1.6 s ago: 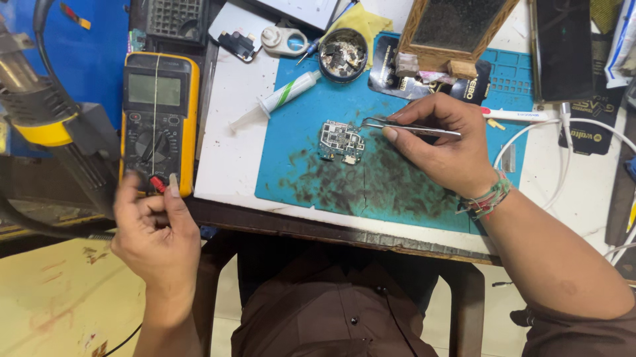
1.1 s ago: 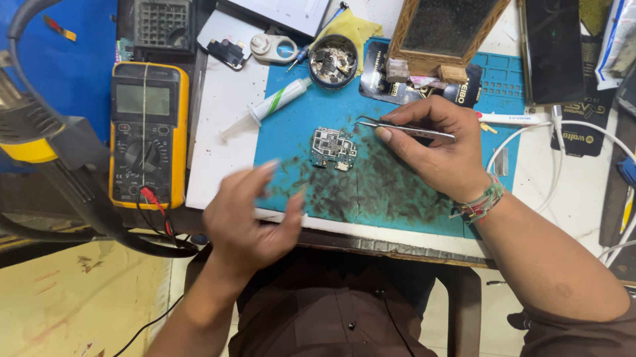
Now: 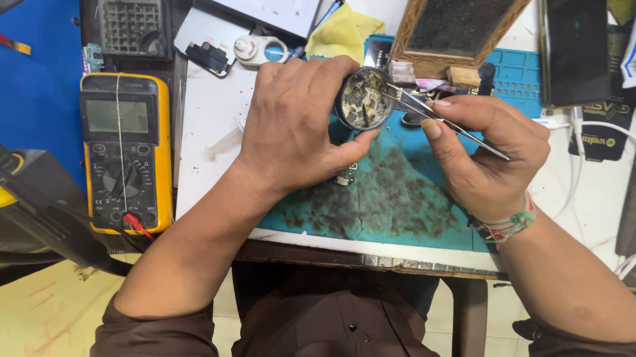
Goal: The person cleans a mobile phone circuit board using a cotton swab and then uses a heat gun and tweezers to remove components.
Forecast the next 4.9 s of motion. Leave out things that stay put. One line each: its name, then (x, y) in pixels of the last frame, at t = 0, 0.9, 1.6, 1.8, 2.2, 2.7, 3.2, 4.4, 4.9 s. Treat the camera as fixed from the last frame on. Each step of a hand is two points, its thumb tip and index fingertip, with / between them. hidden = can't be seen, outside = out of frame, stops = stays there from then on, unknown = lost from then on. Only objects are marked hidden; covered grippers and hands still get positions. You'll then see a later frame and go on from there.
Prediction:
curved metal tweezers: (447, 122) (437, 138) (432, 141) (435, 139) (433, 147) (431, 141) (445, 136) (445, 129) (454, 125)
small round tin of scrap components: (365, 99) (376, 101) (379, 102) (381, 103) (380, 104) (385, 107) (385, 108) (384, 102) (381, 99)
left hand: (371, 132)/(353, 66) (367, 136)/(367, 79) (369, 136)/(369, 72) (371, 137)/(369, 74) (369, 140)/(373, 73) (365, 135)/(383, 79) (364, 134)/(384, 82) (366, 137)/(382, 65) (365, 135)/(371, 64)
right hand: (430, 120)/(441, 104) (416, 131)/(426, 122) (412, 135)/(422, 126) (414, 133)/(423, 124) (410, 139)/(418, 129) (411, 134)/(415, 127) (421, 134)/(429, 123) (425, 135)/(429, 120) (431, 131)/(441, 114)

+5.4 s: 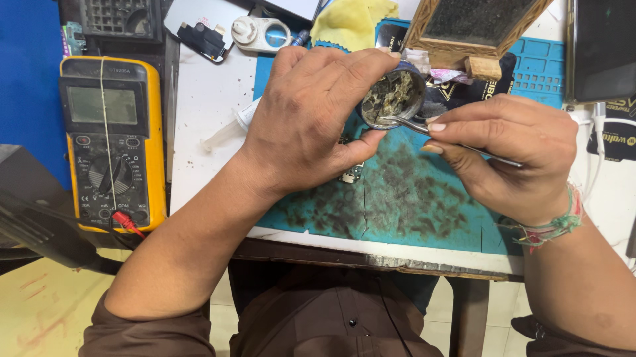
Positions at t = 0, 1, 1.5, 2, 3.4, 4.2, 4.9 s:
curved metal tweezers: (455, 141) (463, 127) (418, 148) (415, 149) (412, 149) (421, 152) (420, 160)
small round tin of scrap components: (392, 96) (339, 63) stops
left hand: (371, 132)/(386, 61) (342, 103)/(326, 24) (326, 157)/(323, 121) (326, 185)/(319, 135) (325, 186)/(319, 135) (324, 185)/(318, 133) (321, 182)/(316, 137)
right hand: (425, 140)/(435, 128) (441, 134)/(446, 121) (404, 156)/(401, 140) (400, 158)/(397, 145) (401, 160)/(400, 146) (407, 158)/(414, 145) (411, 171)/(408, 149)

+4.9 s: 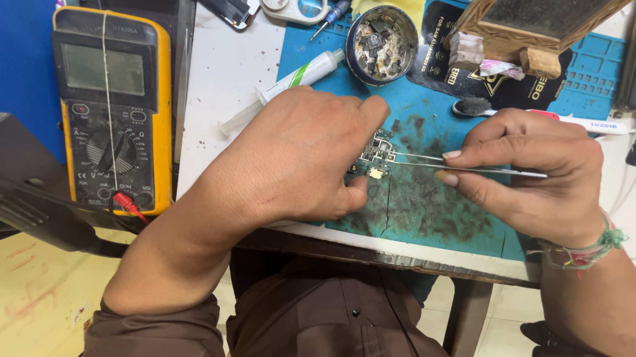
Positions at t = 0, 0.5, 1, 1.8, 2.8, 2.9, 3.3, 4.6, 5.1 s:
curved metal tweezers: (469, 167) (481, 150) (469, 158) (460, 159) (463, 130) stops
right hand: (455, 177)/(458, 153) (465, 162)/(471, 142) (444, 158)/(453, 147) (432, 157)/(444, 148) (443, 137)/(445, 126) (443, 137)/(445, 126) (444, 136)/(447, 124) (446, 138)/(451, 131) (445, 139)/(450, 132)

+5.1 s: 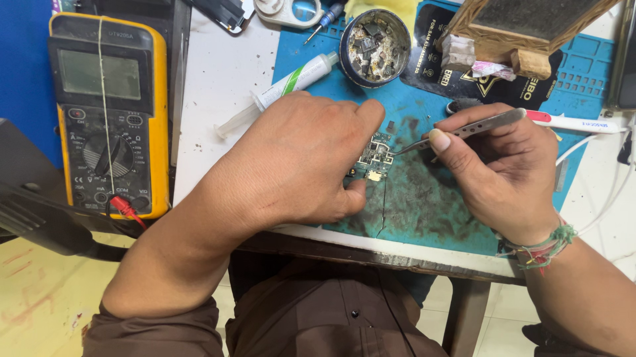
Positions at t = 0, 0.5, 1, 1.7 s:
curved metal tweezers: (460, 132) (460, 134) (459, 136) (486, 145)
right hand: (438, 140)/(444, 133) (439, 141)/(443, 134) (441, 142)/(445, 133) (475, 149)/(474, 137)

